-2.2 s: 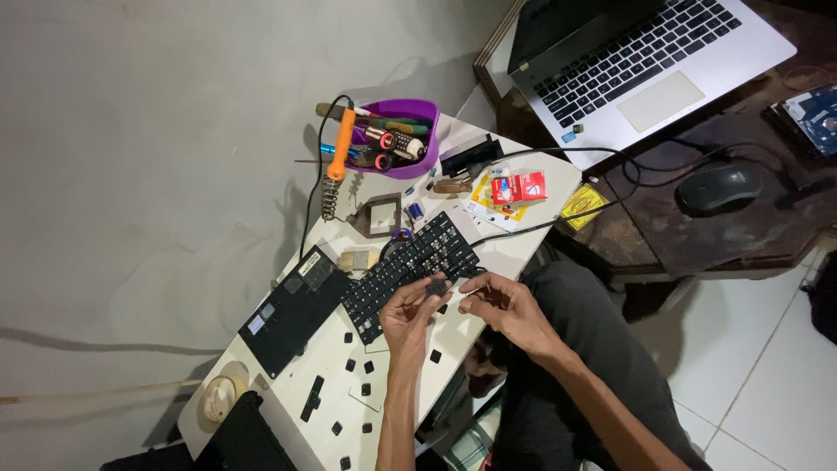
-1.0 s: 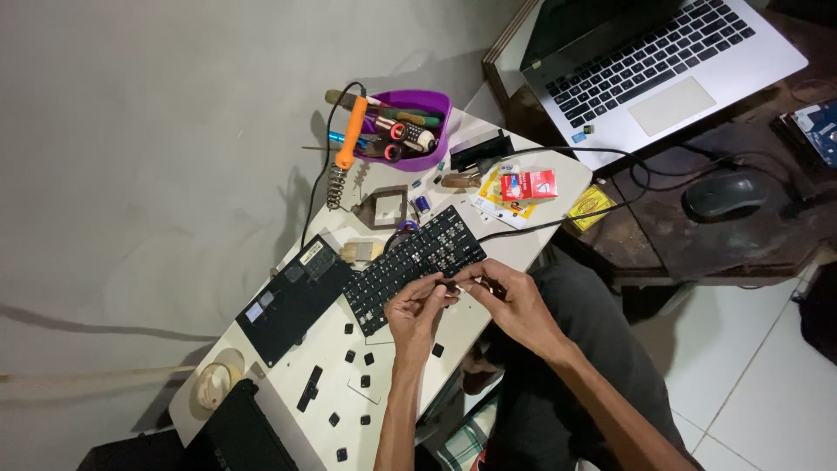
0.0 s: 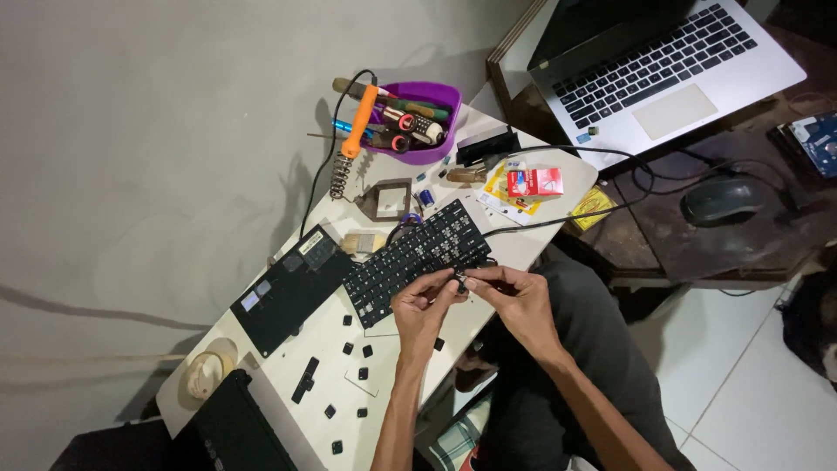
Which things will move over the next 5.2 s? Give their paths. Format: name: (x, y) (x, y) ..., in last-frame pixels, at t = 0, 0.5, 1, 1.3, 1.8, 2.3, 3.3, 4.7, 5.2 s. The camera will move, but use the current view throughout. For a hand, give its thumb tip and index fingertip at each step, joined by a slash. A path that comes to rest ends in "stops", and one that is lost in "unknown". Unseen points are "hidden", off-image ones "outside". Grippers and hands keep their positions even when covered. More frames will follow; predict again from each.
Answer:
small black keycap: (460, 279) (464, 278) (441, 277) (439, 282) (439, 280) (438, 282) (434, 274) (426, 277) (424, 281)
thin metal pry tool: (494, 284) (496, 283) (473, 283) (472, 284) (467, 281) (465, 281) (462, 273) (453, 275) (449, 276)
left hand: (457, 283)/(452, 270) (462, 283)/(458, 270) (439, 280)/(435, 270) (436, 277)/(432, 269) (434, 278)/(430, 268) (431, 277)/(426, 269) (431, 275)/(421, 259) (421, 276)/(417, 277) (420, 275)/(422, 280)
right hand: (466, 280)/(467, 270) (469, 280)/(469, 273) (449, 281)/(451, 276) (449, 283)/(448, 273) (449, 278)/(449, 273) (448, 279)/(449, 275) (444, 271)/(444, 277) (438, 273)/(434, 278) (431, 280)/(428, 282)

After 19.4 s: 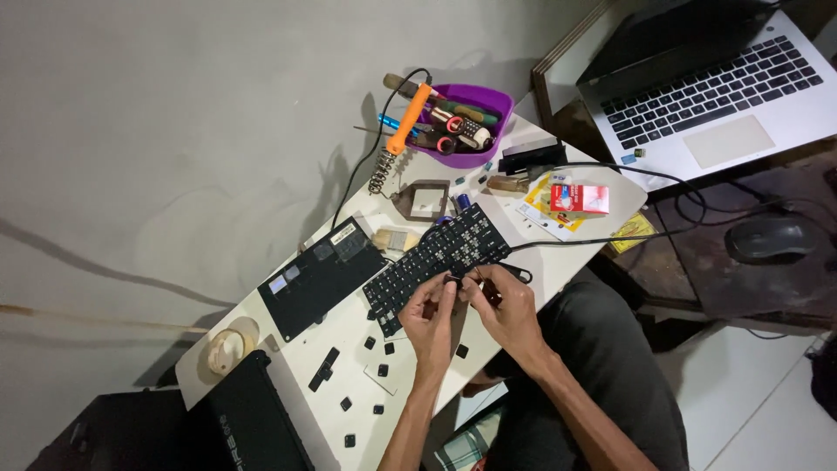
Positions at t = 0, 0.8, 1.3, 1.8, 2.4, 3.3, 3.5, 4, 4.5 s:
left hand: (452, 284)/(449, 274) (449, 282)/(449, 275) (451, 286)/(448, 278) (450, 285)/(451, 283) (460, 284)/(461, 286) (458, 282)/(459, 276) (457, 282)/(457, 276) (458, 281)/(454, 270) (475, 294)/(468, 275)
right hand: (467, 279)/(468, 278) (464, 288)/(468, 282) (464, 289)/(469, 282) (463, 294)/(467, 283) (466, 288)/(467, 282) (468, 293)/(470, 280) (471, 294)/(470, 278) (466, 294)/(465, 282) (473, 298)/(471, 280)

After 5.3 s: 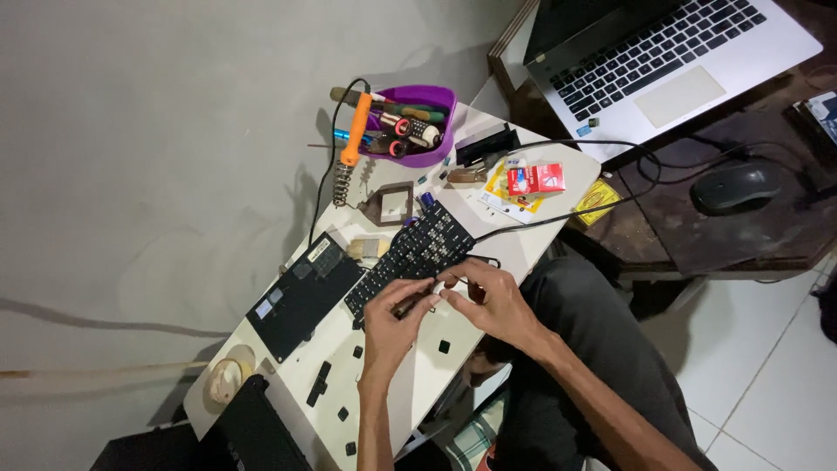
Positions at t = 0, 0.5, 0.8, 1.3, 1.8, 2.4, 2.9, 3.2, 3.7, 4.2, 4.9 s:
small black keycap: (430, 288) (421, 294) (424, 299) (421, 294) (409, 292) (414, 297) (420, 296) (423, 297) (420, 300) (424, 303) (395, 305)
thin metal pry tool: (469, 288) (467, 295) (467, 295) (466, 295) (465, 295) (453, 305) (444, 305) (443, 306) (440, 302) (448, 302) (465, 222)
left hand: (442, 299)/(432, 281) (420, 298)/(420, 281) (427, 301)/(427, 286) (420, 304)/(419, 283) (407, 296)/(407, 278) (411, 302)/(411, 285) (419, 301)/(419, 285) (423, 297)/(421, 286) (415, 300)/(417, 289) (421, 307)/(428, 298) (390, 313)/(393, 298)
right hand: (444, 292)/(442, 280) (435, 302)/(436, 286) (428, 309)/(423, 293) (431, 308)/(427, 281) (437, 297)/(433, 282) (425, 311)/(422, 295) (434, 301)/(432, 299) (439, 298)/(434, 300) (430, 305)/(430, 297) (432, 302)/(432, 303) (475, 221)/(469, 215)

